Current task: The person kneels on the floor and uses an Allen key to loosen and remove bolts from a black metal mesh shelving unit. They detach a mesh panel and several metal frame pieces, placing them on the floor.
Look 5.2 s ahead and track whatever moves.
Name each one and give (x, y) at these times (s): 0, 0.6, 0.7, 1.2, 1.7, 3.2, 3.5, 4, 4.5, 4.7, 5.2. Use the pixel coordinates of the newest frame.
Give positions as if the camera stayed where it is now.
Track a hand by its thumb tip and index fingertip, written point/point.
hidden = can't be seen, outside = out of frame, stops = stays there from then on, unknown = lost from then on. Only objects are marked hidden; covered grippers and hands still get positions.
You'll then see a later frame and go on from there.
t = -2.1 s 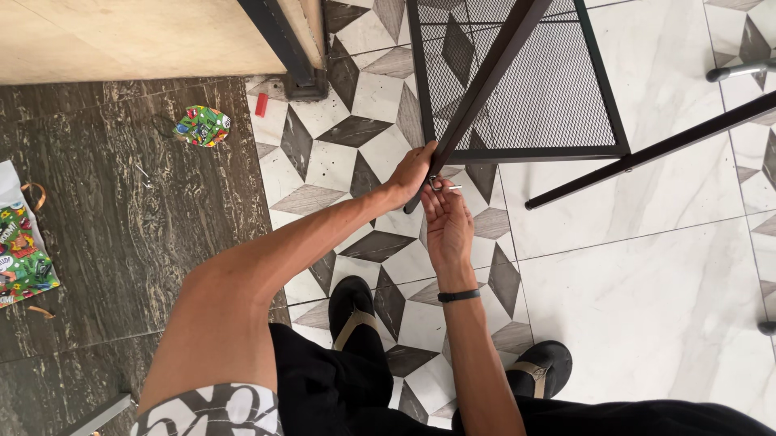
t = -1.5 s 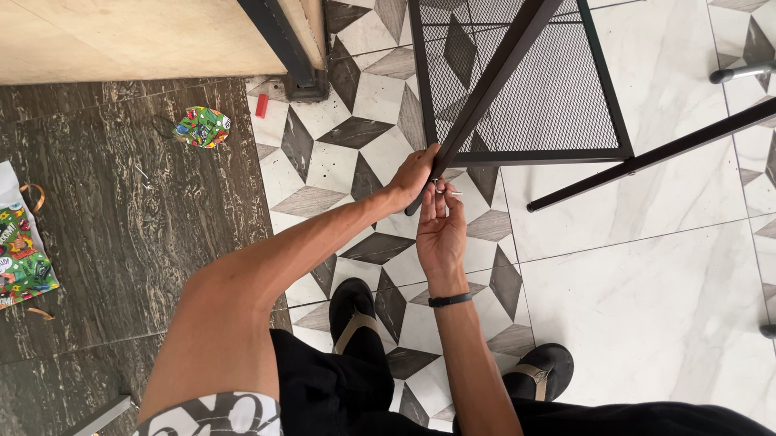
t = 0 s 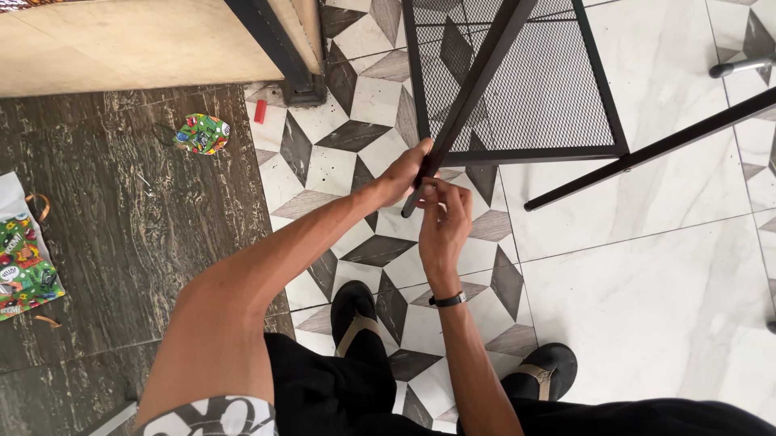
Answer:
small silver Allen key: (433, 184) (447, 180) (448, 180) (438, 182) (433, 187) (430, 190) (441, 189) (445, 189) (450, 189) stops
left hand: (431, 144)/(432, 164) (430, 151)/(443, 163) (434, 152)/(449, 156) (434, 154)/(443, 164) (433, 153)/(442, 170) (423, 150)/(432, 171) (425, 153)/(433, 173) (422, 152)/(438, 156) (426, 150)/(434, 167) stops
right hand: (430, 187)/(427, 181) (448, 184)/(435, 179) (459, 190)/(438, 185) (442, 186)/(432, 181) (430, 187)/(416, 182) (431, 189)/(429, 188) (448, 184)/(440, 193) (425, 188)/(431, 187) (453, 193)/(449, 189) (457, 189)/(455, 191) (453, 185)/(450, 189)

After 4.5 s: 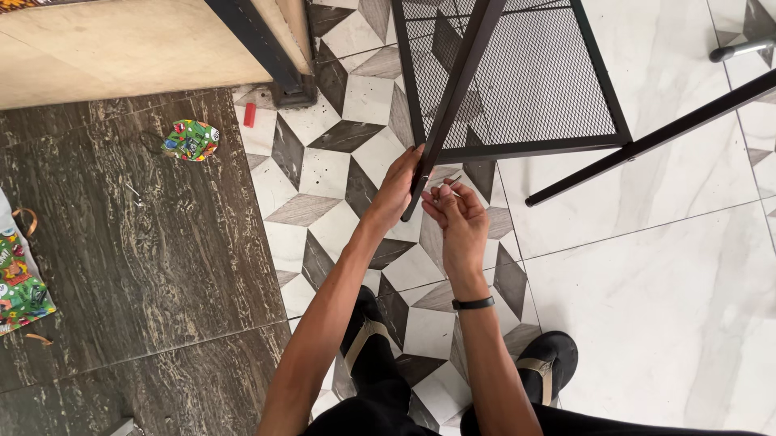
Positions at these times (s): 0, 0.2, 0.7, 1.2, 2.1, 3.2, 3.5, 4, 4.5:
small silver Allen key: (445, 185) (448, 184) (447, 186) (431, 180) (429, 189) (431, 194) (434, 190) (431, 193) (427, 189)
right hand: (448, 190)/(444, 185) (452, 186)/(450, 188) (447, 181)/(445, 185) (434, 182)/(433, 182) (431, 197)/(415, 196) (440, 187)/(433, 214) (446, 187)/(441, 212) (439, 189)/(435, 213) (436, 189)/(421, 208)

